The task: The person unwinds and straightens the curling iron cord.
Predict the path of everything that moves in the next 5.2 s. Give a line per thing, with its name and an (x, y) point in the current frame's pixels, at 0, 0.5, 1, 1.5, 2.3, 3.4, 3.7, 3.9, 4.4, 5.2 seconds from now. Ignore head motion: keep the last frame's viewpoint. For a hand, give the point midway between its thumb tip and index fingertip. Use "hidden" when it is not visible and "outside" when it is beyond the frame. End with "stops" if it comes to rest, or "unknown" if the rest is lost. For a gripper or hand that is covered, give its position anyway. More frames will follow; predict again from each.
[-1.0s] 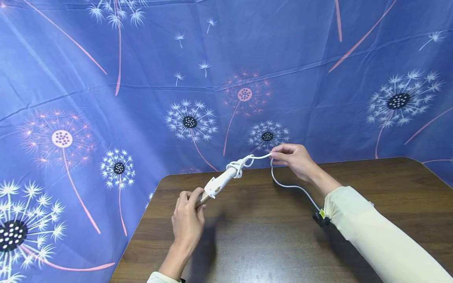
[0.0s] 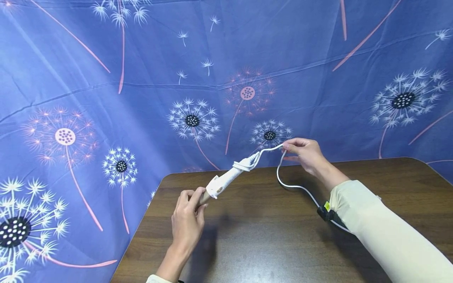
white curling iron with cord: (221, 183) (225, 189) (224, 192) (211, 183) (210, 177) (208, 173) (207, 174) (208, 174) (211, 174) (214, 174)
left hand: (209, 199) (211, 202) (209, 205) (198, 200) (198, 195) (197, 191) (196, 191) (197, 191) (199, 191) (202, 192)
right hand: (289, 145) (295, 138) (308, 130) (319, 132) (315, 146) (305, 144) (296, 144) (291, 145) (275, 153) (262, 169)

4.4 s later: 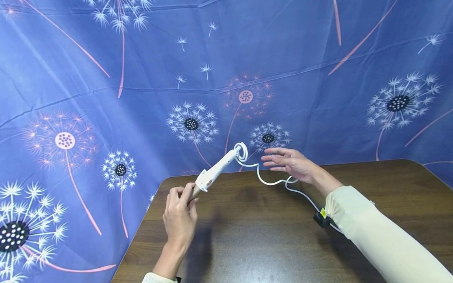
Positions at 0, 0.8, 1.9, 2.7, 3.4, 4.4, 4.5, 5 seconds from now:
white curling iron with cord: (210, 176) (213, 177) (216, 185) (200, 178) (198, 172) (230, 191) (231, 191) (227, 184)
left hand: (198, 194) (201, 195) (203, 203) (188, 198) (190, 194) (213, 204) (214, 205) (212, 200)
right hand: (273, 155) (260, 171) (280, 141) (290, 144) (275, 169) (281, 159) (281, 158) (275, 184)

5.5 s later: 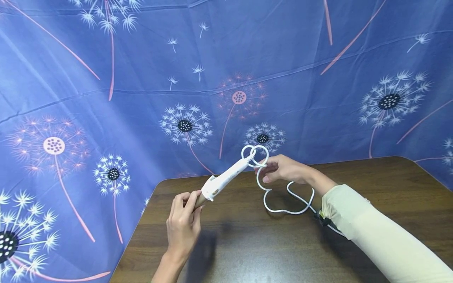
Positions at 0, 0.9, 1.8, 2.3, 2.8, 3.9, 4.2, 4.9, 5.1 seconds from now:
white curling iron with cord: (218, 183) (221, 179) (241, 197) (221, 189) (204, 187) (177, 190) (176, 186) (162, 193) (159, 197)
left hand: (204, 200) (209, 198) (225, 211) (205, 208) (190, 207) (164, 212) (162, 208) (151, 215) (148, 219)
right hand: (264, 176) (254, 173) (260, 156) (277, 141) (292, 139) (296, 143) (291, 148) (309, 157) (318, 161)

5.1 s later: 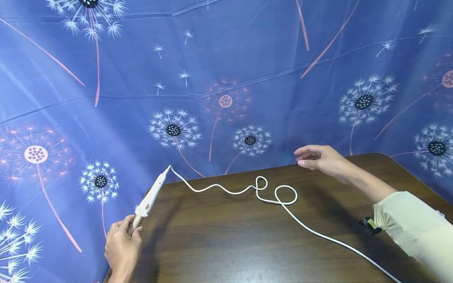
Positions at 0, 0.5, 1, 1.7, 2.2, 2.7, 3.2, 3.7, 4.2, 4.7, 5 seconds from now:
white curling iron with cord: (148, 201) (144, 212) (141, 219) (137, 223) (136, 226) stops
left hand: (138, 225) (135, 234) (131, 241) (129, 247) (128, 251) (129, 254) (129, 255) (130, 255) (130, 253) (130, 247) (129, 241)
right hand: (302, 159) (316, 168) (327, 190) (332, 214) (332, 230) (334, 234) (337, 237) (337, 239) (336, 243) (335, 263) outside

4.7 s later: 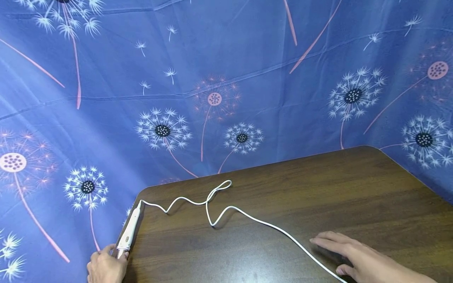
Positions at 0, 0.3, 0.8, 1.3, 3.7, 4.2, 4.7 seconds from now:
right hand: (328, 259) (324, 279) (326, 282) (339, 269) unknown

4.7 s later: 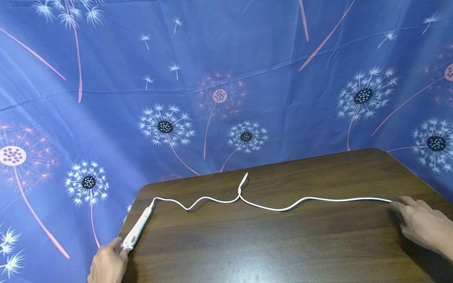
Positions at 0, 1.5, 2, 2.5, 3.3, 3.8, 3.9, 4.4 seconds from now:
right hand: (400, 214) (262, 206) (261, 208) (274, 199) (305, 191) (332, 185) (336, 184) unknown

